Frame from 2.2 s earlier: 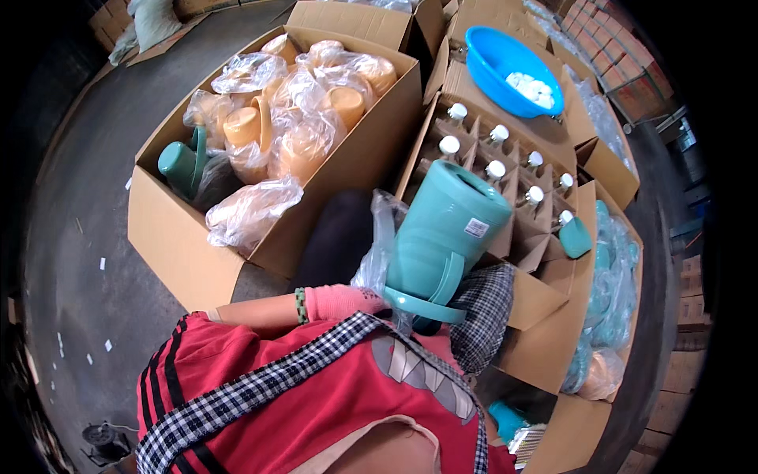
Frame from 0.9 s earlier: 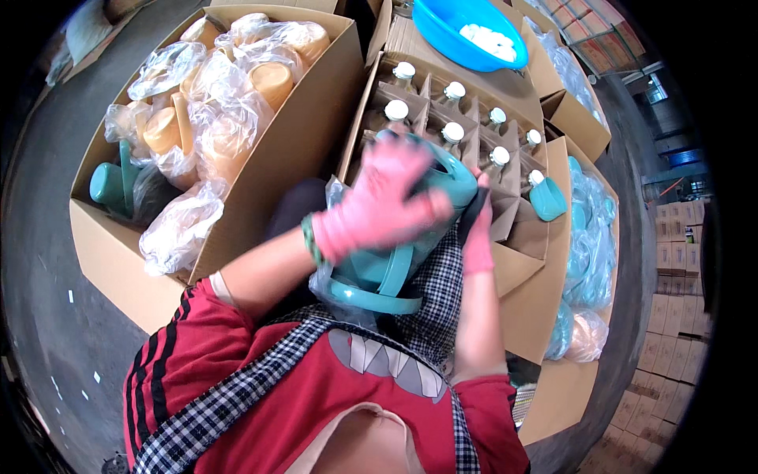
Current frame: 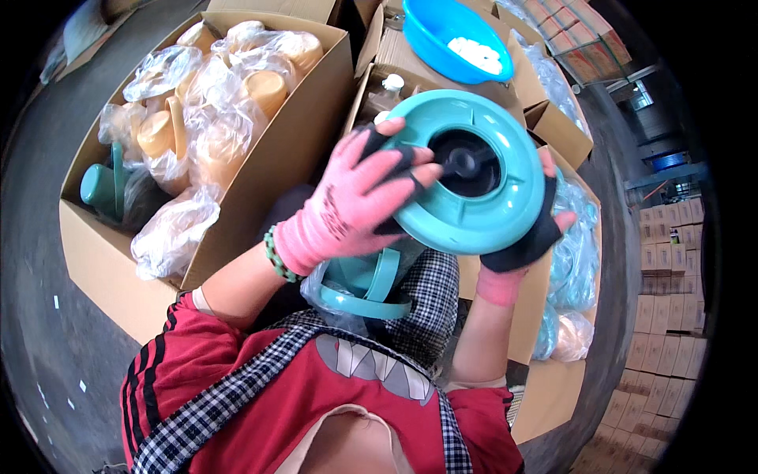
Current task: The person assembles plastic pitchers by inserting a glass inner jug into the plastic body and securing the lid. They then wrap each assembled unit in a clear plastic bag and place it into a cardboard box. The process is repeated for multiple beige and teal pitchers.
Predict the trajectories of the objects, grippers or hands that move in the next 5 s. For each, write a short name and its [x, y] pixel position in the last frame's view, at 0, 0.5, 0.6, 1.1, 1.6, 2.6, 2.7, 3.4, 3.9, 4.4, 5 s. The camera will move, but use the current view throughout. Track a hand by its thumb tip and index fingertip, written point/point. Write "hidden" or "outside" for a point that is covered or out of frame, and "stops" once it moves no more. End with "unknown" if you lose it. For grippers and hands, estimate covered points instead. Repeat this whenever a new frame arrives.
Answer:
teal plastic pitcher body: [373, 268] [373, 268] [373, 268] [373, 268] [373, 268] [373, 268] [373, 268] [384, 243] [384, 247] [386, 236] [393, 234]
teal threaded base cap: [462, 169] [430, 130] [392, 99] [289, 100] [263, 98] [257, 92] [276, 104] [291, 169] [311, 151] [419, 131] [413, 177]
silvered glass inner jug: hidden hidden hidden hidden hidden [400, 74] [402, 87] [392, 183] [387, 181] [400, 188] hidden
left hand: [403, 229]/[436, 166] [406, 204]/[374, 134] [359, 147]/[346, 109] [252, 122]/[270, 105] [236, 135]/[253, 111] [309, 71]/[328, 69] [313, 77]/[332, 76] [341, 127]/[361, 124] [347, 121]/[369, 111] [368, 121]/[367, 74] [386, 193]/[381, 148]
right hand: [571, 214]/[531, 150] [465, 155]/[438, 146] [485, 133]/[446, 133] [382, 163]/[373, 171] [401, 152]/[407, 140] [443, 163]/[441, 137] [462, 152]/[439, 145] [411, 210]/[405, 178] [389, 198]/[407, 183] [511, 122]/[454, 117] [452, 162]/[424, 157]

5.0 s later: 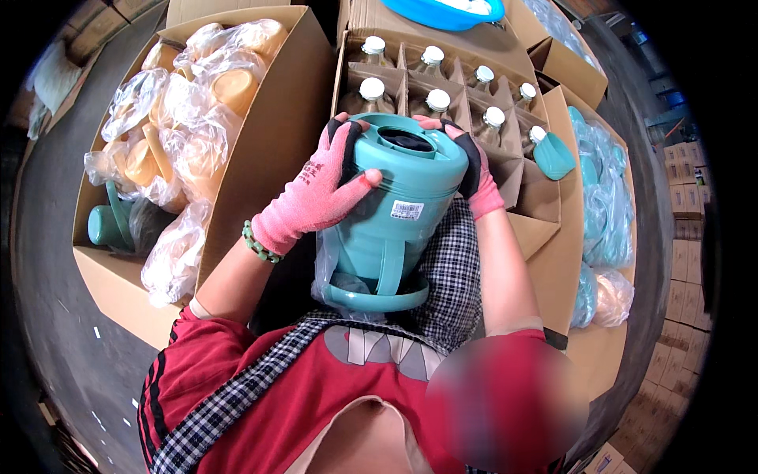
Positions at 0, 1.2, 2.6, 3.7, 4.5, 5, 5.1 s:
teal plastic pitcher body: [388, 223] [385, 228] [383, 224] [369, 225] [376, 237] [357, 232] [374, 234]
teal threaded base cap: [407, 148] [407, 147] [404, 146] [395, 149] [413, 150] [404, 151] [427, 155]
left hand: [374, 176]/[360, 124] [377, 114]/[374, 122] [351, 104]/[367, 105] [353, 105]/[362, 107] [369, 136]/[357, 117] [360, 120]/[360, 116] [381, 122]/[374, 116]
right hand: [452, 122]/[419, 121] [468, 131]/[440, 131] [493, 126]/[466, 128] [474, 151]/[458, 139] [501, 129]/[474, 117] [472, 153]/[453, 137] [485, 146]/[461, 136]

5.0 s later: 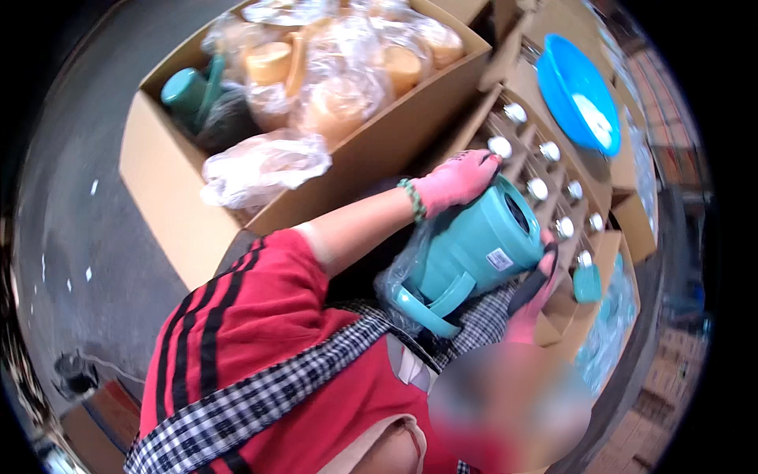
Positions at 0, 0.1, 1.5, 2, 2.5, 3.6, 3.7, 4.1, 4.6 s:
teal plastic pitcher body: [462, 255] [470, 265] [457, 265] [465, 261] [497, 289] [467, 349] stops
teal threaded base cap: [512, 216] [524, 229] [502, 242] [503, 230] [559, 273] hidden hidden [561, 264] [561, 264]
clear plastic bag: [400, 273] [400, 273] [400, 273] [400, 273] [417, 279] [530, 228] [560, 201] [553, 212] [526, 172]
left hand: [501, 172]/[494, 166] [514, 184]/[504, 174] [500, 182]/[507, 204] [491, 166]/[501, 195] [370, 263]/[395, 244] [399, 311]/[425, 294] [384, 194]/[416, 183] [494, 126]/[493, 107] [460, 179]/[460, 168]
right hand: [558, 250]/[546, 228] [565, 249]/[550, 230] [527, 267]/[527, 253] [513, 278]/[519, 284] [475, 327]/[477, 323] [503, 267]/[516, 234] [586, 267]/[580, 254] [499, 350]/[523, 313] [518, 276]/[518, 264]

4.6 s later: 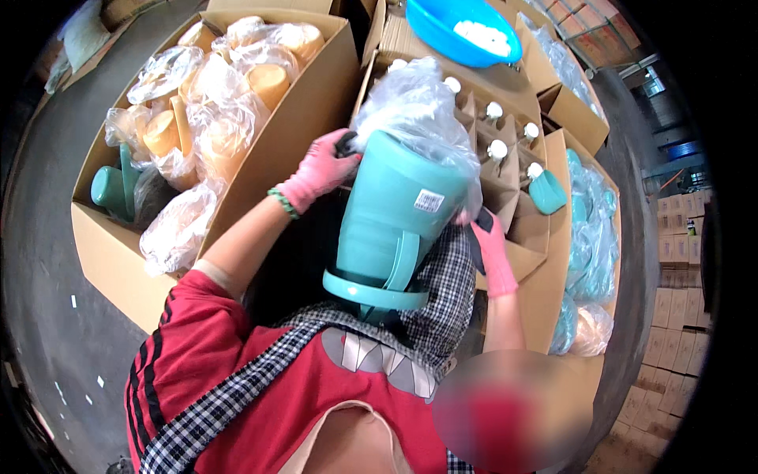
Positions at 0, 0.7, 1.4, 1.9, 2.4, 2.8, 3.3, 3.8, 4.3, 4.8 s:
teal plastic pitcher body: [397, 219] [399, 212] [451, 112] [246, 63] [61, 196] [119, 188] [142, 193] stops
clear plastic bag: [417, 118] [378, 190] [482, 228] [330, 137] [93, 207] [156, 200] [156, 175] [159, 192] stops
teal cup lid: [547, 192] [547, 192] [547, 192] [547, 192] [547, 192] [547, 192] [547, 192] [547, 192] [546, 188] [376, 196]
left hand: [361, 156]/[357, 146] [334, 300]/[347, 277] [355, 252]/[352, 129] unknown
right hand: [464, 220]/[460, 209] [390, 282]/[390, 275] [506, 213]/[522, 195] outside [100, 135]/[89, 118] [164, 176]/[163, 154] [285, 201]/[289, 176] [362, 217]/[370, 201] [541, 194]/[561, 184] [420, 232]/[422, 216]

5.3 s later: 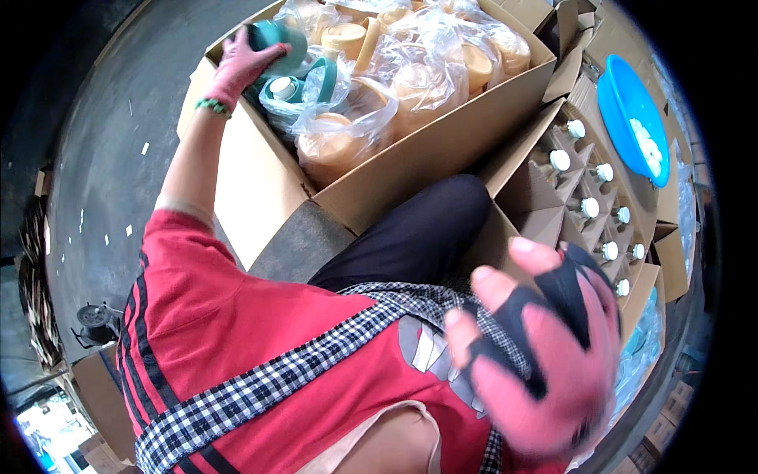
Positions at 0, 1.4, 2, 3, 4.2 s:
teal cup lid: [277, 47] [301, 78] [301, 78] [301, 78] hidden
beige plastic pitcher: [338, 140] [354, 134] [358, 137] hidden [571, 324]
clear plastic bag: [343, 128] [359, 127] [366, 130] hidden [412, 72]
left hand: [289, 51]/[248, 26] [373, 83]/[376, 76] [371, 98]/[378, 87] unknown
right hand: [477, 344]/[464, 309] [478, 314]/[484, 300] [461, 314]/[470, 300] [656, 180]/[684, 151] [634, 356]/[640, 339]

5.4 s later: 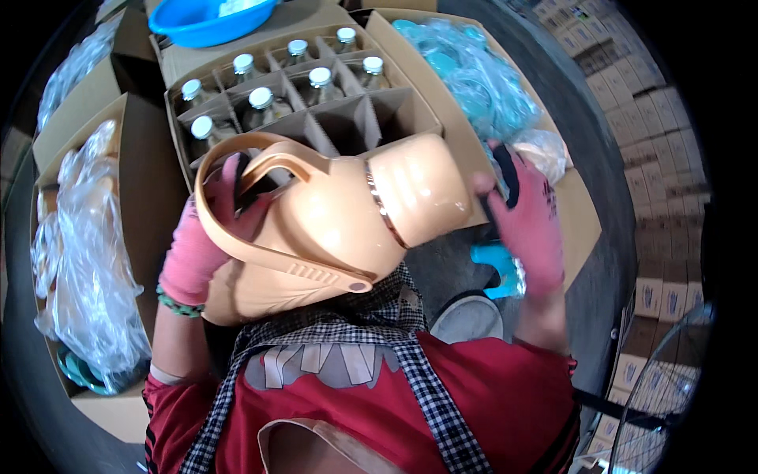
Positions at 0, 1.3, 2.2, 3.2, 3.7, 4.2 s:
beige plastic pitcher: [326, 231] [196, 210] [263, 224] [255, 217] [236, 222] [236, 230]
left hand: [265, 200]/[240, 157] [198, 270]/[200, 274] [294, 317]/[308, 307] [189, 146]/[199, 137] [160, 143]/[194, 141] [179, 174]/[173, 158]
right hand: [465, 205]/[482, 167] [303, 264]/[308, 217] [332, 278]/[338, 298] [277, 105]/[275, 106] [255, 139]/[263, 121] [277, 120]/[268, 114]

